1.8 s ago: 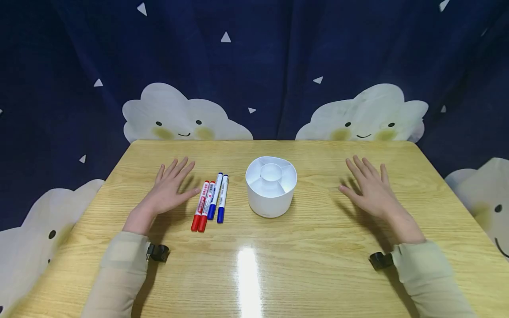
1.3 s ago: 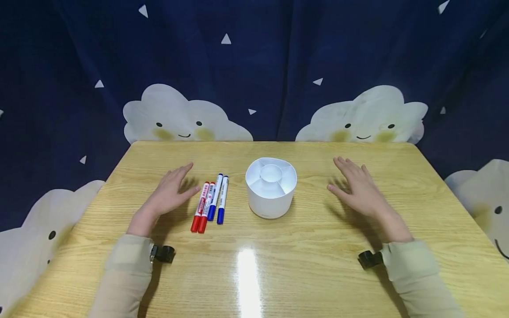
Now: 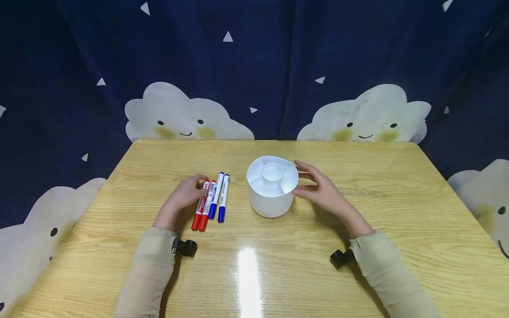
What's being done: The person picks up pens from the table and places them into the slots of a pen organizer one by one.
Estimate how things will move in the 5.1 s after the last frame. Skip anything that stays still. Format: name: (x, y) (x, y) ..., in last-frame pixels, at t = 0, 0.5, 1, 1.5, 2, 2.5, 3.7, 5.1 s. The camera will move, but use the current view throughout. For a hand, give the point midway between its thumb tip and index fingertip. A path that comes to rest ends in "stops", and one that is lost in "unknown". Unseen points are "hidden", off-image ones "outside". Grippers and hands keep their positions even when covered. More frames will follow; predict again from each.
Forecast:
red-capped white marker: (201, 206) (199, 205) (197, 196) (201, 177) (211, 163) (220, 150) (246, 142) (268, 162)
left hand: (210, 184) (208, 182) (202, 172) (201, 155) (206, 142) (211, 131) (235, 126) (270, 152)

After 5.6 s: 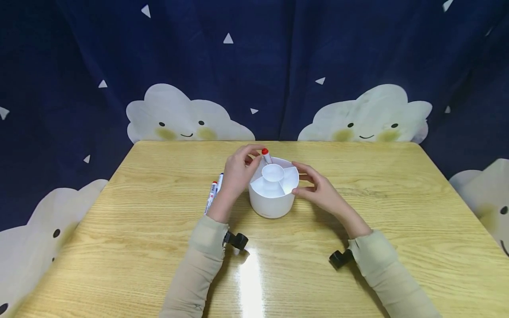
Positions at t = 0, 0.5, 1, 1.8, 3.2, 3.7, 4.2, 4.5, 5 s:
red-capped white marker: (211, 200) (211, 200) (211, 200) (206, 199) (228, 152) (235, 146) (243, 156) (246, 163) (252, 172)
left hand: (263, 152) (239, 158) (219, 179) (216, 173) (223, 127) (228, 122) (236, 135) (240, 142) (251, 152)

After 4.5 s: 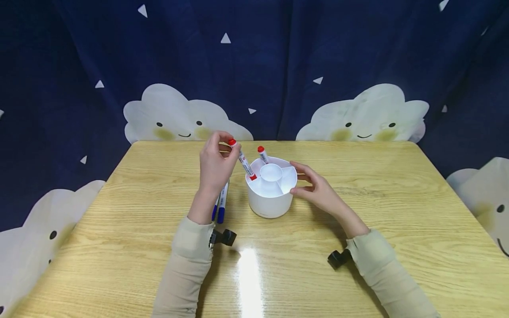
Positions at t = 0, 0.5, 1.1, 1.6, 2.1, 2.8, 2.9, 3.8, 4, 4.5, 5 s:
red-capped white marker: (244, 163) (250, 172) (257, 168) stops
blue-capped white marker: (216, 208) (216, 208) (216, 208) (216, 208) (216, 208) (214, 197) (214, 197) (216, 180) (218, 176) (225, 161) (237, 150)
left hand: (238, 142) (249, 152) (247, 156) (231, 162) (224, 177) (223, 178) (223, 177) (221, 159) (222, 153) (226, 138) (235, 128)

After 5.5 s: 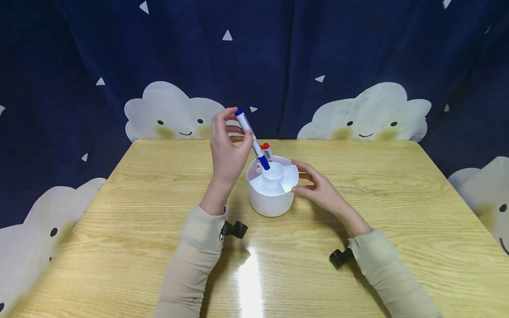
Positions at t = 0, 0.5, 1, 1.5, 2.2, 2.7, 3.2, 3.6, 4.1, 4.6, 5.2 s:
blue-capped white marker: (253, 140) (260, 149) (263, 160) (266, 166) stops
blue-capped white marker: (224, 198) (224, 198) (224, 198) (224, 198) (224, 198) (224, 198) (224, 198) (224, 198) (226, 196) (227, 187) (228, 174)
left hand: (246, 121) (253, 131) (257, 142) (262, 149) (265, 158) (250, 156) (234, 168) (232, 175) (233, 175) (233, 164) (230, 151)

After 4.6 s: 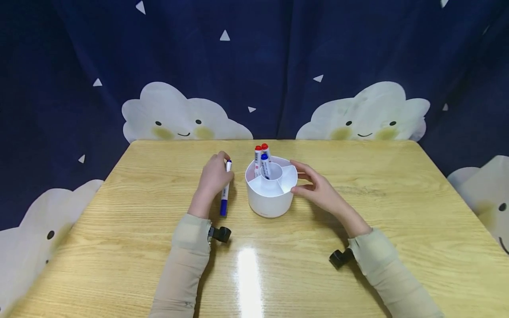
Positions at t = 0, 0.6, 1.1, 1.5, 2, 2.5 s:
blue-capped white marker: (226, 188) (226, 175) (225, 167) hidden hidden hidden
left hand: (231, 165) (228, 151) (226, 145) (224, 138) (231, 138) (243, 148)

